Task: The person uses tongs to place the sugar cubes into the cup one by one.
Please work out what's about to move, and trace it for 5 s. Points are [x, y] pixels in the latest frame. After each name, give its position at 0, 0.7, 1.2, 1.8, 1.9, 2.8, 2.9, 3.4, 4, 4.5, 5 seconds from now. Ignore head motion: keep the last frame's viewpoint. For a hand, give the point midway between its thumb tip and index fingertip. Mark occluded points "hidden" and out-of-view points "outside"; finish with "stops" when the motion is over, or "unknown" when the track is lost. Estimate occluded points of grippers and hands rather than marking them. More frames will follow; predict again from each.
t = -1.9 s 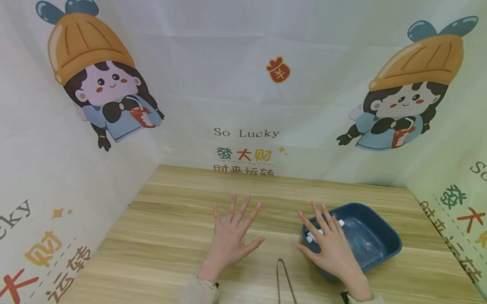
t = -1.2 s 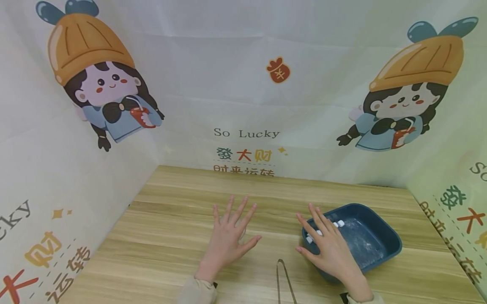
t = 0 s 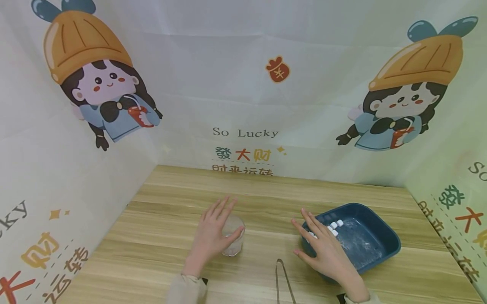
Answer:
left hand: [235, 209] [234, 212] [234, 221] [234, 223] [234, 223] [232, 223] stops
right hand: [284, 230] [281, 236] [274, 245] [267, 272] [266, 277] [266, 287] [267, 286] [271, 286] stops

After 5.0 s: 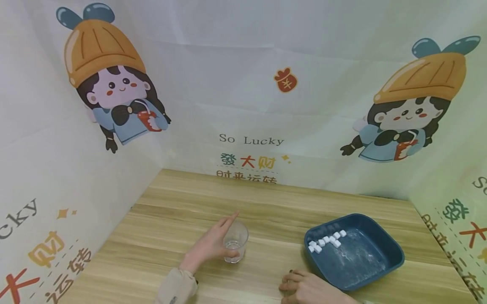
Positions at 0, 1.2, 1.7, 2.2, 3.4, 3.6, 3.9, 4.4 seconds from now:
metal tongs: [288, 295] [287, 297] [282, 290] [286, 283] [307, 262] [308, 263] [310, 261] [316, 259]
right hand: [275, 296] [282, 282] [283, 277] [287, 273] [304, 258] [304, 257] [307, 257] [312, 256]

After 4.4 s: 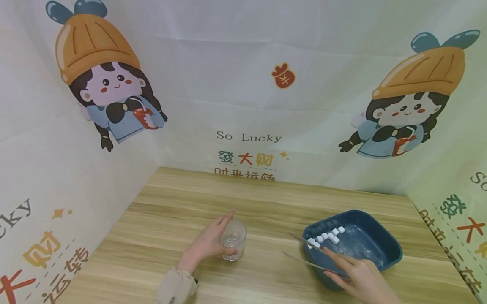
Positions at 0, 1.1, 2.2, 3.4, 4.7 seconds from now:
metal tongs: [315, 256] [340, 247] [351, 239] [357, 242] [355, 245]
right hand: [310, 253] [332, 245] [344, 238] [352, 241] [348, 243]

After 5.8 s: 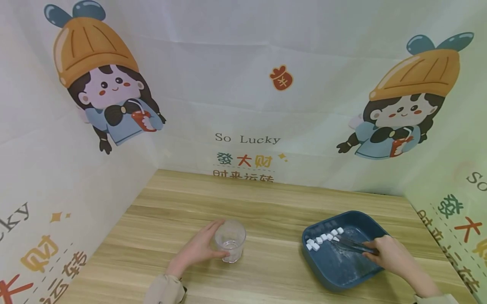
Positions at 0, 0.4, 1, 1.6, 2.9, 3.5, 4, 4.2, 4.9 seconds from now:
metal tongs: [355, 246] [355, 244] [357, 241] [353, 238] [300, 225] [274, 229] [258, 227] [257, 229] [256, 230]
white sugar cube: [336, 239] [335, 237] [334, 232] [328, 227] [272, 216] [246, 222] [231, 221] [230, 225] [229, 235]
right hand: [347, 244] [348, 243] [351, 240] [348, 239] [300, 225] [275, 228] [260, 225] stops

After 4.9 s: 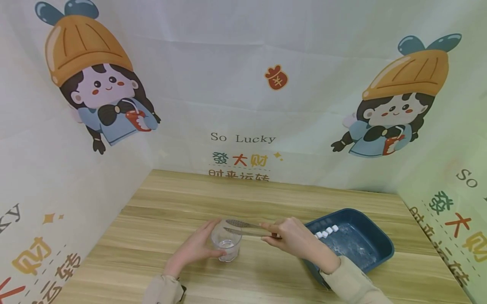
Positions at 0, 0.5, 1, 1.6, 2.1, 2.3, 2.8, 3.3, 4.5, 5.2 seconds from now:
metal tongs: [252, 229] [254, 228] [257, 227] [268, 231] [279, 236] [283, 237] [295, 235] [314, 236] [328, 242] [329, 246]
right hand: [253, 226] [255, 226] [260, 226] [270, 230] [279, 234] [282, 235] [294, 234] [309, 234] [324, 240] [328, 249]

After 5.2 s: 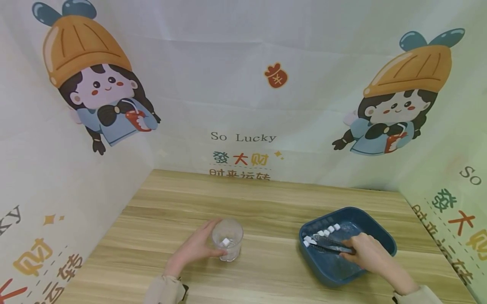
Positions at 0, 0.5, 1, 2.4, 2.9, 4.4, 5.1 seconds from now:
metal tongs: [331, 245] [331, 246] [333, 246] [344, 237] [334, 229] [268, 228] [255, 232]
white sugar cube: [313, 242] [313, 242] [314, 242] [319, 227] [308, 217] [241, 220] [227, 244]
right hand: [330, 248] [326, 246] [328, 245] [339, 237] [330, 231] [270, 227] [257, 230]

